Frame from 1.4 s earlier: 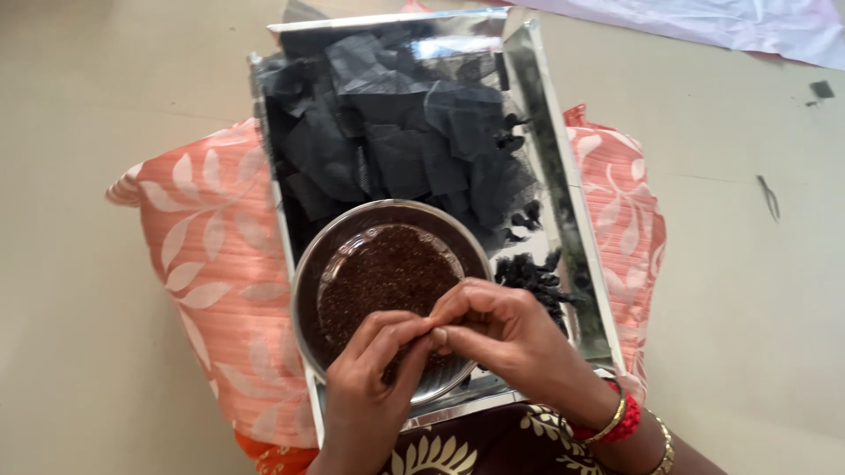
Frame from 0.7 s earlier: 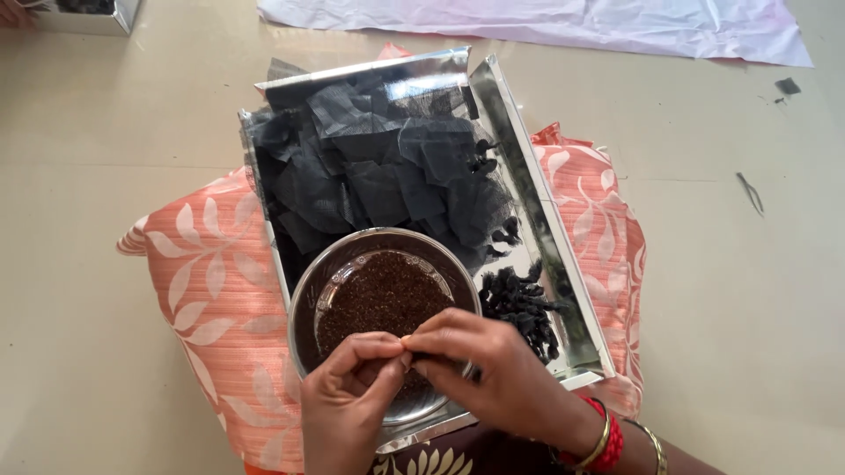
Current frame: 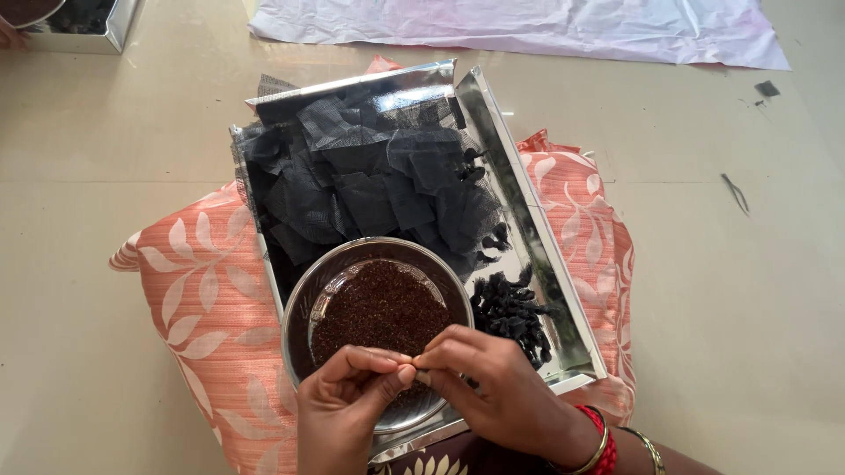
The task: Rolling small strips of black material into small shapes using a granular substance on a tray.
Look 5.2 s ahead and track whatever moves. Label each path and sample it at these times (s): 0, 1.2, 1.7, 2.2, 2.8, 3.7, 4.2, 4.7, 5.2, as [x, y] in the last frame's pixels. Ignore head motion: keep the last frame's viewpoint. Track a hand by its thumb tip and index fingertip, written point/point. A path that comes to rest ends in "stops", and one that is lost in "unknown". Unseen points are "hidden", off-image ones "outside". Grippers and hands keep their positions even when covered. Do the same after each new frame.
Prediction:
small black mesh bundle: [415, 369] [420, 358] [433, 345] [431, 353] [428, 363] [436, 392] [440, 408] [424, 413] [444, 415]
right hand: [424, 380]/[421, 369] [455, 361]/[445, 346] [444, 341]/[459, 373] [441, 365]/[417, 331] [433, 356]/[445, 379] [468, 425]/[430, 382] [462, 403]/[452, 390] [447, 426]/[427, 397] [443, 405]/[454, 425]

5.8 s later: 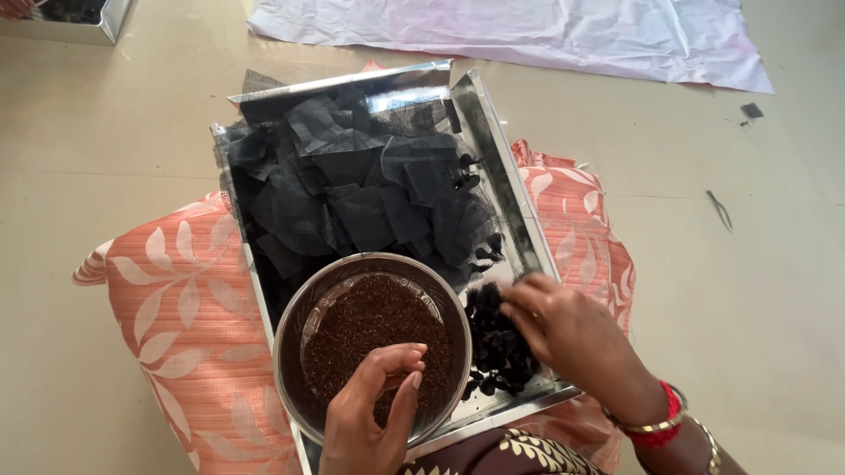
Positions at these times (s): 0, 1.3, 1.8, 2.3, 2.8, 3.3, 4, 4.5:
small black mesh square: hidden [401, 321] [385, 337] [403, 350] [399, 356] [410, 353] [410, 348] [420, 343]
left hand: [413, 374]/[417, 362] [365, 331]/[372, 324] [365, 340]/[376, 313] [395, 348]/[401, 312] [401, 350]/[397, 311] [399, 349]/[408, 323] [391, 349]/[400, 324] [410, 368]/[408, 350]
right hand: [505, 312]/[501, 296] [430, 326]/[424, 307] [442, 360]/[418, 342] [436, 348]/[427, 333] [421, 351]/[403, 339] [437, 350]/[421, 325] [439, 350]/[432, 339] [448, 350]/[438, 337]

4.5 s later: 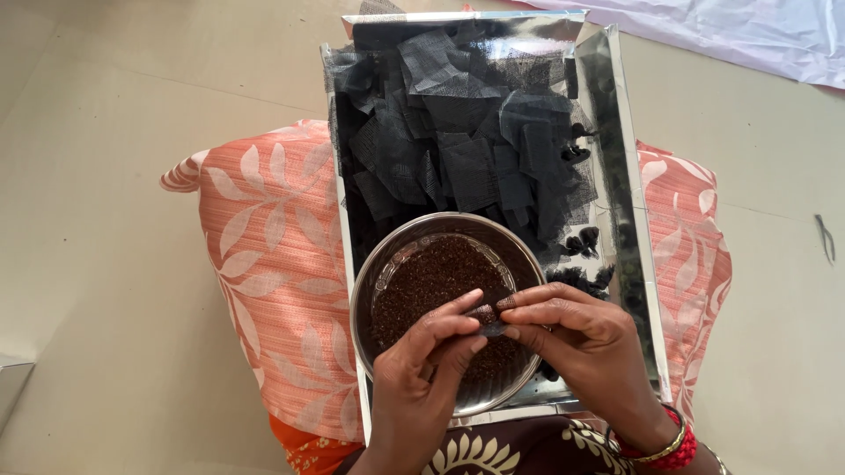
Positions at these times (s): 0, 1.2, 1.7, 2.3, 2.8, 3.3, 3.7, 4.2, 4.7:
small black mesh square: [488, 319] [490, 331] [500, 329] [495, 333] [484, 336] [492, 336] [490, 339] [489, 342] hidden
left hand: [476, 343]/[476, 324] [486, 340]/[477, 309] [488, 347]/[495, 341] [492, 347]/[496, 334] [477, 335]/[481, 324] [482, 345]/[486, 338] [492, 348]/[488, 340] [479, 345]/[481, 342] [487, 354]/[486, 348]
right hand: [515, 332]/[507, 317] [509, 343]/[501, 328] [513, 339]/[502, 330] [508, 340]/[495, 334] [497, 345]/[490, 330] [517, 354]/[504, 326] [503, 338]/[512, 367] [502, 355]/[503, 338] [502, 346]/[508, 349]

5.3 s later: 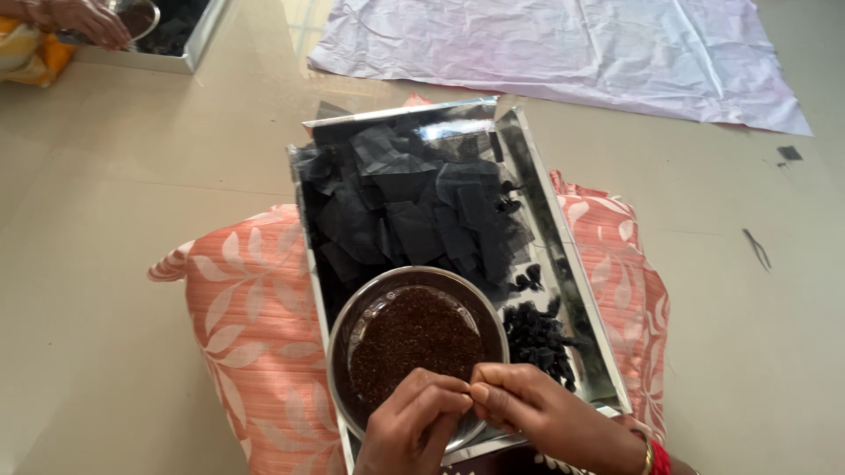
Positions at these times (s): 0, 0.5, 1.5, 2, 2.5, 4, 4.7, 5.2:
small black mesh square: hidden hidden hidden hidden hidden [464, 350] [448, 358] [455, 354]
left hand: [462, 408]/[462, 403] [440, 391]/[433, 380] [478, 418]/[474, 401] [456, 389]/[459, 380] [450, 385]/[455, 373] [443, 363]/[444, 345] [454, 367]/[443, 344] [446, 366]/[449, 358]
right hand: [476, 394]/[489, 409] [464, 405]/[450, 368] [483, 390]/[493, 399] [510, 285]/[515, 265] [493, 251]/[500, 229] [483, 331]/[474, 323] [468, 365]/[450, 341] [470, 352]/[466, 341]

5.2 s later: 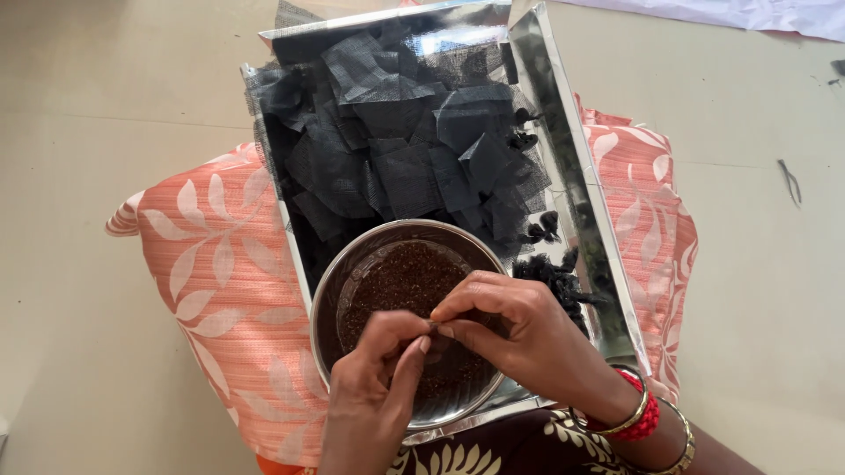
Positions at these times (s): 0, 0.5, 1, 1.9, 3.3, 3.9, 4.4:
small black mesh square: [433, 331] [413, 339] [440, 342] [433, 341] [426, 340] [433, 336] [434, 324]
left hand: [423, 344]/[427, 334] [394, 335]/[401, 313] [426, 345]/[428, 311] [421, 336]/[424, 307] [408, 334]/[408, 309] [411, 340]/[423, 324] [432, 355]/[424, 323]
right hand: [450, 331]/[445, 318] [462, 361]/[456, 352] [456, 346]/[447, 329] [449, 342]/[435, 326] [458, 353]/[439, 325] [457, 340]/[450, 330] [459, 330]/[456, 299]

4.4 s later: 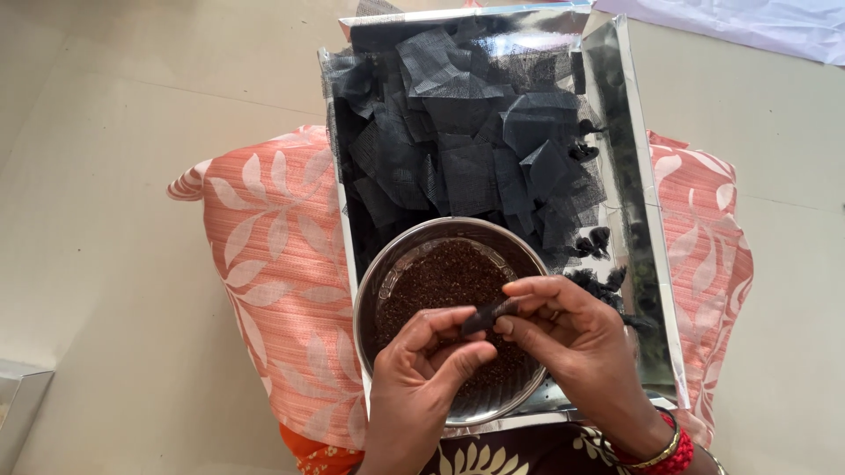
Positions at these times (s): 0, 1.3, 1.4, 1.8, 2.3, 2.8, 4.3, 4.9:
small black mesh square: [486, 317] [494, 337] [495, 338] [488, 342] [495, 341] hidden hidden [497, 366]
left hand: [484, 346]/[478, 315] [482, 341]/[481, 335] [478, 340]/[476, 331] [479, 341]/[487, 331] [494, 352]/[491, 335] [477, 354]/[487, 344] [502, 395]/[497, 384] [485, 375]/[481, 370]
right hand: [510, 326]/[509, 295] [505, 342]/[489, 325] [503, 343]/[489, 330] [495, 361]/[488, 339] [506, 340]/[500, 331] [515, 381]/[494, 331] [512, 367]/[534, 397] [508, 380]/[501, 367]

